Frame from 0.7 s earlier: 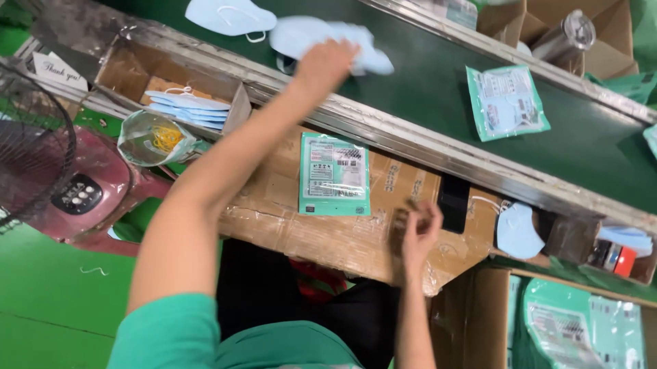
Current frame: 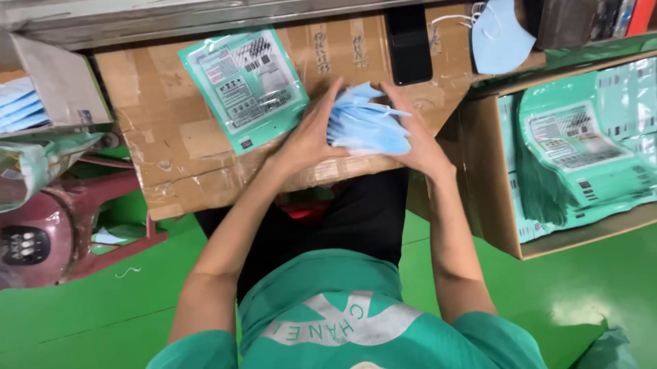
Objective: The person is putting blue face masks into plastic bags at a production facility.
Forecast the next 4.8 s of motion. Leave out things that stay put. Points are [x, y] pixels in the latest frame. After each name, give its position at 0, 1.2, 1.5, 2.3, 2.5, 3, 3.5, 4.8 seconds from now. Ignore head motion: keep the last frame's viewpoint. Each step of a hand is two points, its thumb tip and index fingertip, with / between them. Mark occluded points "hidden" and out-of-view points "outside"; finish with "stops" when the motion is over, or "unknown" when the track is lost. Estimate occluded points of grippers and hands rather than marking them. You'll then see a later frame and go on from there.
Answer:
stack of blue face masks: [366, 122] [359, 116] [365, 128] [371, 127] [366, 127] [368, 123] [371, 110] [339, 136]
green printed plastic bag: [245, 88] [245, 88] [245, 88] [245, 88] [245, 88] [245, 88] [257, 85] [298, 86]
left hand: [354, 155]/[334, 73] [351, 135]/[338, 89] [361, 144]/[342, 82] [359, 146]/[351, 96] [359, 142]/[345, 94] [339, 138]/[330, 100] [285, 121]/[293, 107] [300, 125]/[281, 104]
right hand: [373, 145]/[384, 91] [362, 145]/[387, 92] [372, 146]/[398, 86] [363, 150]/[421, 83] [369, 148]/[408, 93] [389, 128]/[397, 109] [392, 108]/[404, 87] [350, 122]/[356, 107]

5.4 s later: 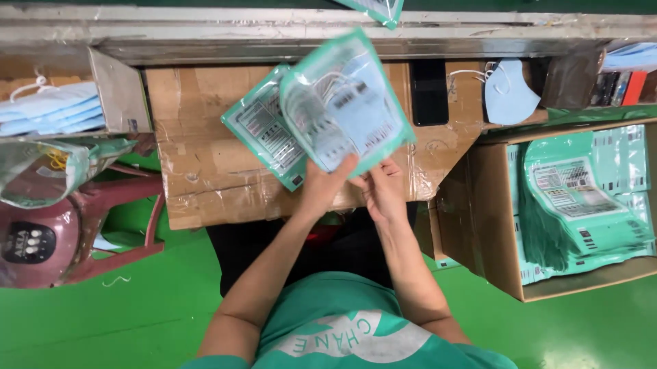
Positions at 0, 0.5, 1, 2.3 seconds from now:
stack of blue face masks: [354, 115] [374, 171] [357, 194] [304, 184]
green printed plastic bag: [345, 105] [374, 169] [361, 190] [308, 178]
left hand: [353, 156]/[352, 147] [372, 184]/[378, 154] [323, 161]/[324, 153] [276, 154]/[281, 147]
right hand: [367, 157]/[360, 149] [378, 188]/[387, 176] [402, 159]/[404, 158] [391, 193]/[396, 180]

